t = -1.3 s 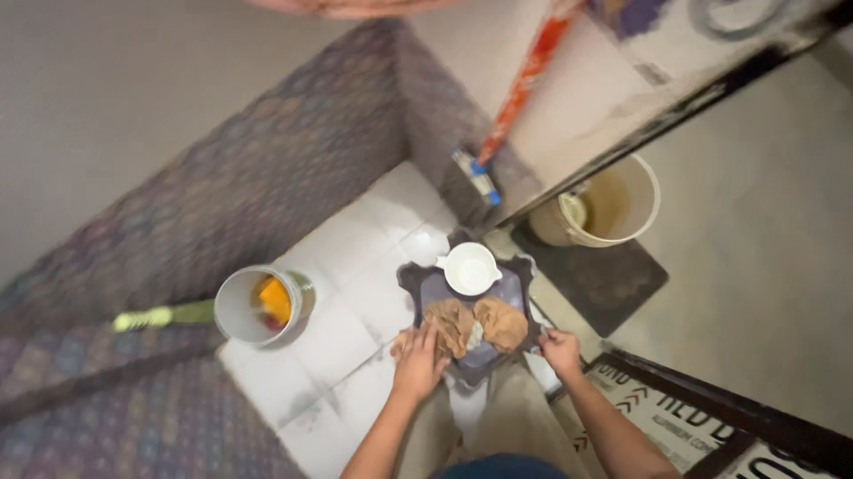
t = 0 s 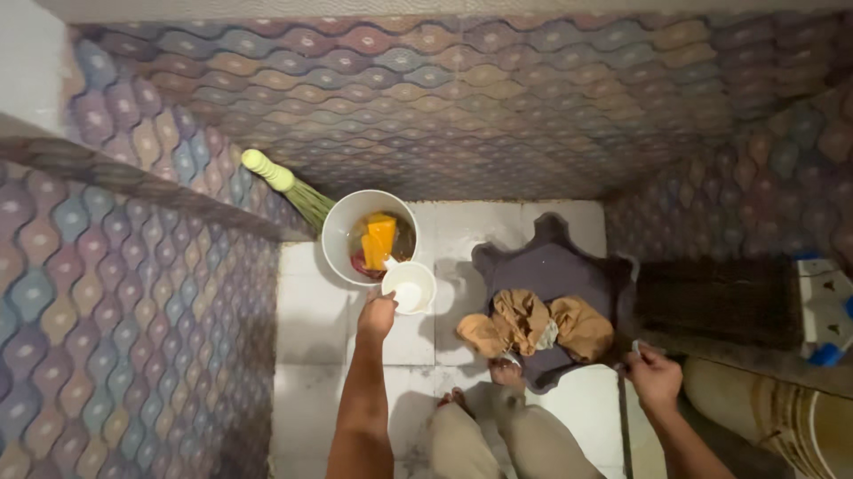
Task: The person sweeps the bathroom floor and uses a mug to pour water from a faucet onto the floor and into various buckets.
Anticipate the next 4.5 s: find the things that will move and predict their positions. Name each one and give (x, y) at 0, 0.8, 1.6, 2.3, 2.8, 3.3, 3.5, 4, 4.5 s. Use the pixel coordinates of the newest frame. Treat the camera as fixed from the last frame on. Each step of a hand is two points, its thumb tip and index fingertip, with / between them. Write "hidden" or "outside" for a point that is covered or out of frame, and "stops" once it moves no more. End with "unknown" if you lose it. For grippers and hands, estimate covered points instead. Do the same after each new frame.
dark grey hexagonal plastic stool: (553, 301) (545, 299) (611, 323) (575, 308) (551, 325) (564, 295) (552, 286) (525, 265) (525, 265)
small white plastic mug: (408, 287) (396, 309) stops
crumpled brown cloth: (536, 326) (505, 335) (444, 230) stops
left hand: (395, 306)/(399, 305) (546, 316)/(535, 282) (531, 354)/(540, 300) (579, 338)/(553, 347) (454, 264)/(454, 270) (472, 319)/(456, 322) (486, 326)/(466, 317) (503, 325)/(479, 313) (609, 442)/(594, 399)
right hand: (629, 349)/(627, 344) (636, 362)/(638, 352) (688, 382)/(691, 381) (668, 323)/(663, 326) (654, 364)/(641, 324) (591, 308)/(584, 320) (577, 299)/(567, 309) (564, 293)/(561, 286) (754, 474)/(734, 465)

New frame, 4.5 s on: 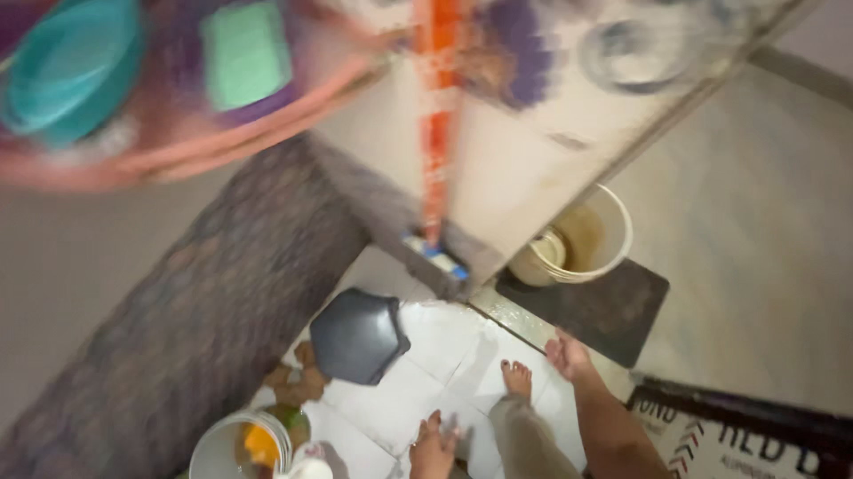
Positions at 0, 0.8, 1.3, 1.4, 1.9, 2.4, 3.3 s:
stained cream plastic bucket: (573, 237) (573, 238) (588, 315) (572, 332) (443, 436) outside outside
left hand: (456, 427)/(434, 408) (503, 376)/(489, 360) (522, 403)/(502, 387) (516, 426)/(495, 409) outside outside outside
right hand: (556, 326)/(549, 330) (581, 278)/(577, 277) (619, 359)/(611, 355) (610, 369)/(602, 368) (478, 420)/(488, 424) outside outside

